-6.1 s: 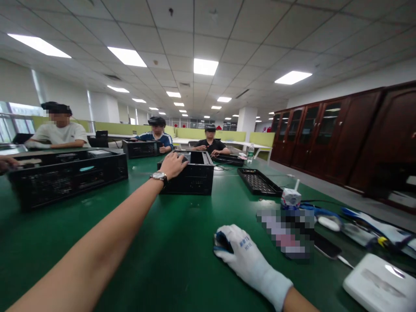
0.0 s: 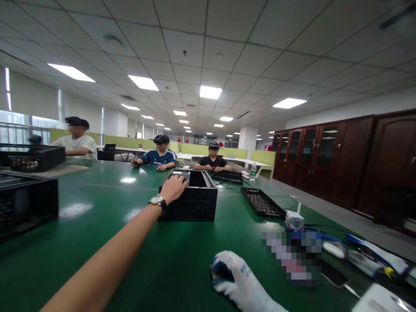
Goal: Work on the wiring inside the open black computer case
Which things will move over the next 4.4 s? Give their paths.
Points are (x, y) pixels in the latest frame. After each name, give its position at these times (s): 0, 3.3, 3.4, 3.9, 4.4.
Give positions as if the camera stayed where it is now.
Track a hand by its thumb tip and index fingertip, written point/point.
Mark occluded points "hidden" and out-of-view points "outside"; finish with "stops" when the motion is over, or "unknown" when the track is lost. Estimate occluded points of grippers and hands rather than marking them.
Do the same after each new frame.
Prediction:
open black computer case: (190, 197) (167, 271) (166, 271) (168, 266) (169, 260)
left hand: (189, 186)/(186, 180) outside outside unknown

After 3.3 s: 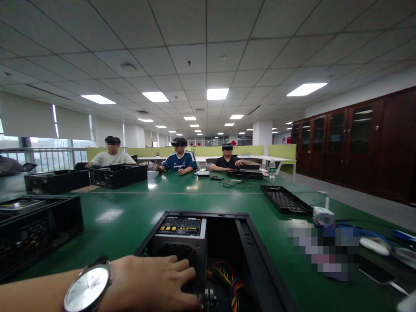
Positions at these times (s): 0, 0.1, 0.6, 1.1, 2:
open black computer case: (205, 260) (204, 260) (205, 256) (206, 251) (212, 194)

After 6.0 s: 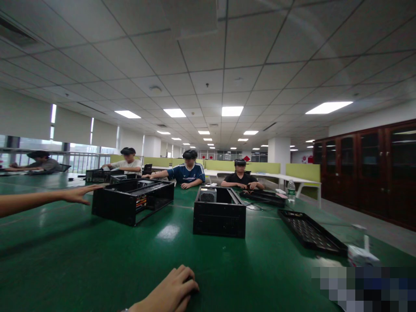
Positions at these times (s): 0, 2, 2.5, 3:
open black computer case: (219, 212) (228, 223) (223, 235) (210, 263)
left hand: (184, 299)/(199, 294) (216, 215)/(220, 212) unknown

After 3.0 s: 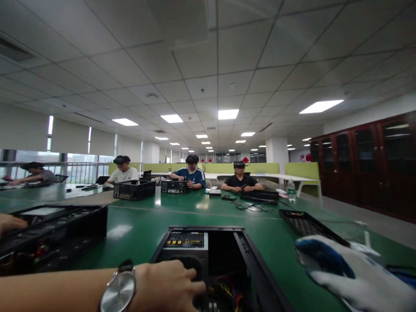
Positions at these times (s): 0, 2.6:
left hand: (182, 306)/outside (204, 266)/(205, 252)
right hand: (308, 268)/(295, 247) (232, 261)/(216, 256)

